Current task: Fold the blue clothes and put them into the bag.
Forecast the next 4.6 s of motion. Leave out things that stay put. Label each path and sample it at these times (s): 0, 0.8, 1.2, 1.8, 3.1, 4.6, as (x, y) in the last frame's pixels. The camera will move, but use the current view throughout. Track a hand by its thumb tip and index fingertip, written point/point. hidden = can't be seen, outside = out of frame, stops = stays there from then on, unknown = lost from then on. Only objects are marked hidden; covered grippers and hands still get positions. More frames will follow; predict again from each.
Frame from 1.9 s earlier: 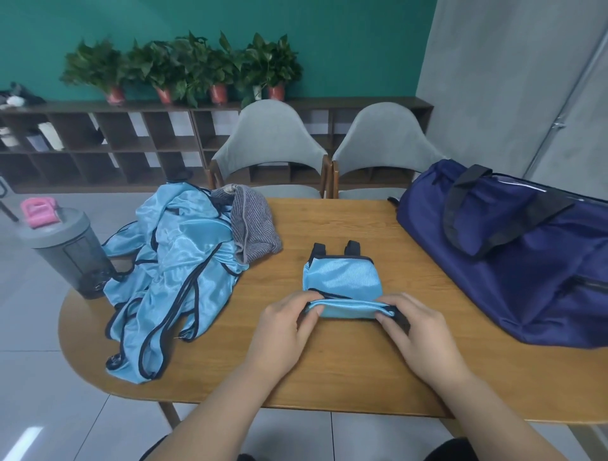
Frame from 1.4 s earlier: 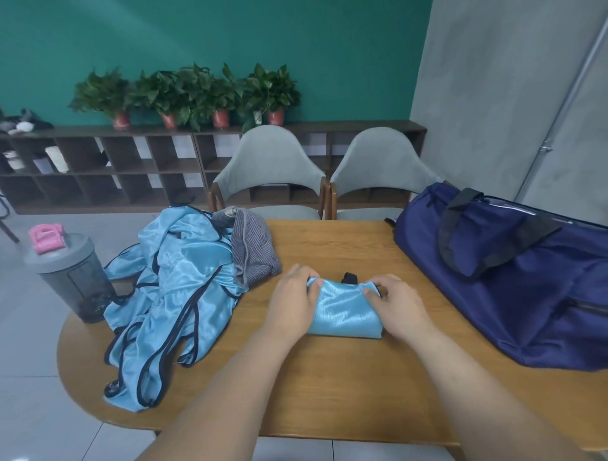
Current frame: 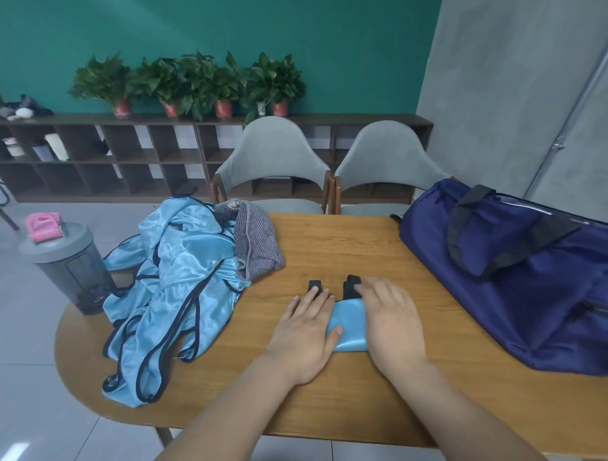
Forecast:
light blue vest with black trim: (348, 325) (341, 323) (339, 318) (348, 327) (434, 287) (489, 295)
navy duffel bag: (519, 276) (519, 276) (519, 276) (519, 276) (519, 276) (508, 320)
left hand: (340, 323)/(332, 292) (331, 316)/(314, 284) (303, 301)/(293, 283) (304, 304)/(307, 302) (425, 258)/(422, 259) (440, 278)/(440, 286)
right hand: (371, 311)/(360, 288) (350, 319)/(361, 290) (349, 304)/(338, 284) (369, 303)/(372, 310) (463, 260)/(492, 226) (500, 258)/(497, 246)

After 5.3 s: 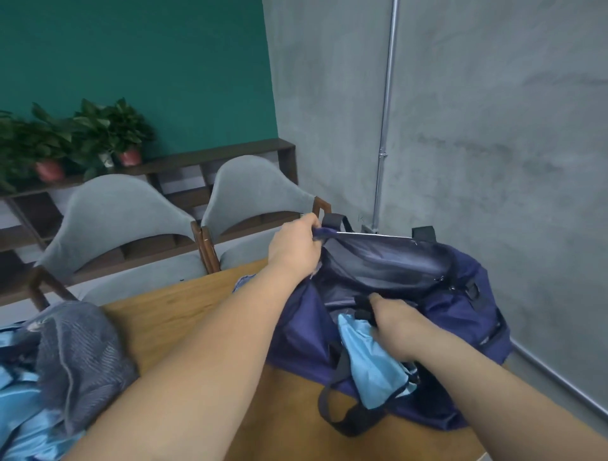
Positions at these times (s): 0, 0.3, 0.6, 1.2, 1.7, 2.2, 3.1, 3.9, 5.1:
light blue vest with black trim: (374, 361) (337, 303) (329, 321) (334, 303) (333, 310) (334, 310) (335, 311) (328, 312) (336, 320)
navy duffel bag: (394, 323) (391, 326) (388, 316) (384, 322) (380, 332) (375, 335) (392, 333) (379, 320) (374, 337)
left hand: (318, 236)/(319, 233) (324, 231)/(323, 234) (316, 227)/(318, 229) (313, 231)/(318, 224) (313, 313)/(304, 312) (324, 338)/(300, 312) (317, 293)/(326, 268) (299, 293)/(324, 260) (336, 335)/(324, 329)
right hand: (376, 325)/(372, 311) (352, 275)/(355, 262) (348, 294)/(339, 274) (347, 299)/(361, 293) (333, 324)/(364, 307) (366, 356)/(390, 354) (344, 344)/(320, 331) (334, 339)/(333, 300) (365, 330)/(352, 314)

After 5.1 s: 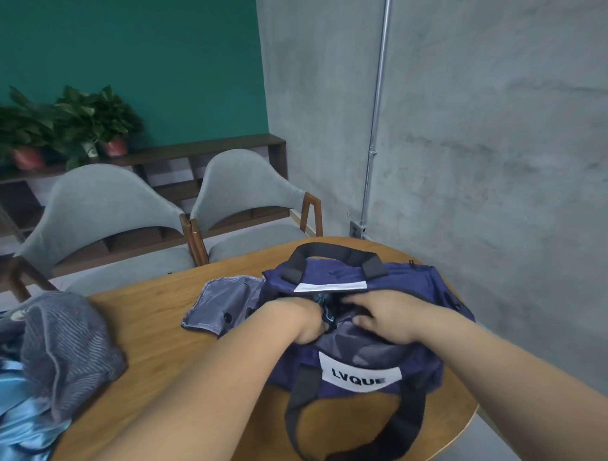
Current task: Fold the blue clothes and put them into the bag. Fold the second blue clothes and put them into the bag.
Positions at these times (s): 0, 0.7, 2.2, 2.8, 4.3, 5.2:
light blue vest with black trim: (325, 310) (330, 318) (314, 297) (312, 296) (318, 290) (318, 290)
navy duffel bag: (361, 328) (368, 316) (362, 315) (363, 313) (272, 321) (272, 321)
left hand: (325, 324)/(313, 319) (313, 317)/(321, 277) (294, 275)/(303, 261) (301, 271)/(317, 247) outside/(49, 416) outside
right hand: (353, 319)/(340, 304) (339, 294)/(344, 265) (345, 314)/(333, 306) (302, 300)/(323, 280) outside/(102, 393) (43, 431)/(51, 383)

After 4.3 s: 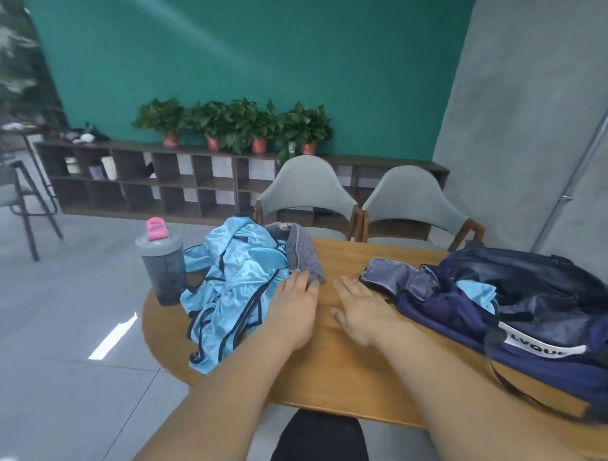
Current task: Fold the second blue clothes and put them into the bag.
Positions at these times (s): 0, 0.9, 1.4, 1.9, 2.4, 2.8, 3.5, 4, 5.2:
light blue vest with black trim: (237, 234) (237, 234) (237, 234) (237, 234) (237, 234) (237, 234) (280, 205) (344, 190) (379, 291)
crumpled light blue garment with black trim: (233, 295) (233, 295) (237, 303) (241, 298) (266, 287) (270, 284) (270, 265) stops
left hand: (310, 303)/(316, 272) (275, 293)/(269, 276) (246, 300)/(241, 301) (276, 253)/(272, 259) (336, 279)/(335, 284) (332, 279)/(333, 280) (261, 244)/(250, 228) (273, 197)/(282, 184) (352, 291)/(355, 279)
right hand: (331, 305)/(336, 276) (288, 288)/(291, 267) (297, 298)/(300, 283) (350, 309)/(355, 307) (389, 308)/(391, 298) (364, 285)/(368, 279) (318, 166)/(307, 161) (402, 148)/(395, 147) (431, 289)/(426, 282)

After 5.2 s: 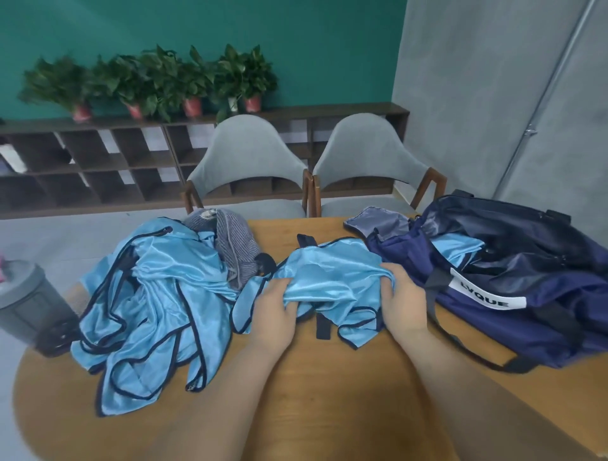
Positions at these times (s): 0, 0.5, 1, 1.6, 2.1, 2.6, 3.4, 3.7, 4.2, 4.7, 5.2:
light blue vest with black trim: (333, 280) (319, 251) (302, 235) (304, 284) (319, 283) (335, 291) (344, 300) (344, 300) (342, 301) (347, 302) (345, 297)
left hand: (295, 294)/(297, 278) (220, 228)/(234, 230) (218, 215)/(228, 219) (269, 331)/(254, 282) (283, 327)/(257, 283) (255, 338)/(269, 305) (261, 333)/(270, 314) (271, 352)/(281, 319) (263, 334)/(266, 326) (278, 347)/(279, 327) (253, 310)/(262, 305)
right hand: (387, 276)/(382, 267) (411, 197)/(408, 199) (394, 129)/(392, 124) (274, 334)/(286, 309) (341, 314)/(330, 299) (365, 325)/(360, 311) (285, 344)/(288, 315) (275, 362)/(284, 328) (289, 352)/(284, 334) (301, 332)/(300, 341) (320, 339)/(319, 319)

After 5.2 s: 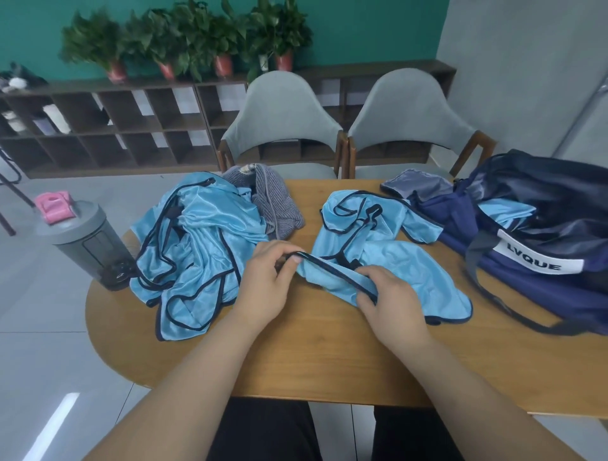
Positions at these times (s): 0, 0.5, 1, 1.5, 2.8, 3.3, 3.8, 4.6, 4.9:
light blue vest with black trim: (382, 255) (368, 250) (370, 251) (369, 252) (374, 223) (371, 150) (369, 134) (362, 58) outside
left hand: (295, 257)/(303, 253) (279, 243)/(278, 240) (286, 255)/(286, 253) (291, 260)/(291, 253) (268, 196)/(267, 192) outside/(214, 2) outside outside unknown
right hand: (358, 290)/(358, 271) (431, 283)/(425, 256) (456, 269)/(461, 261) (449, 280)/(441, 272) (486, 204)/(474, 187) outside outside outside unknown

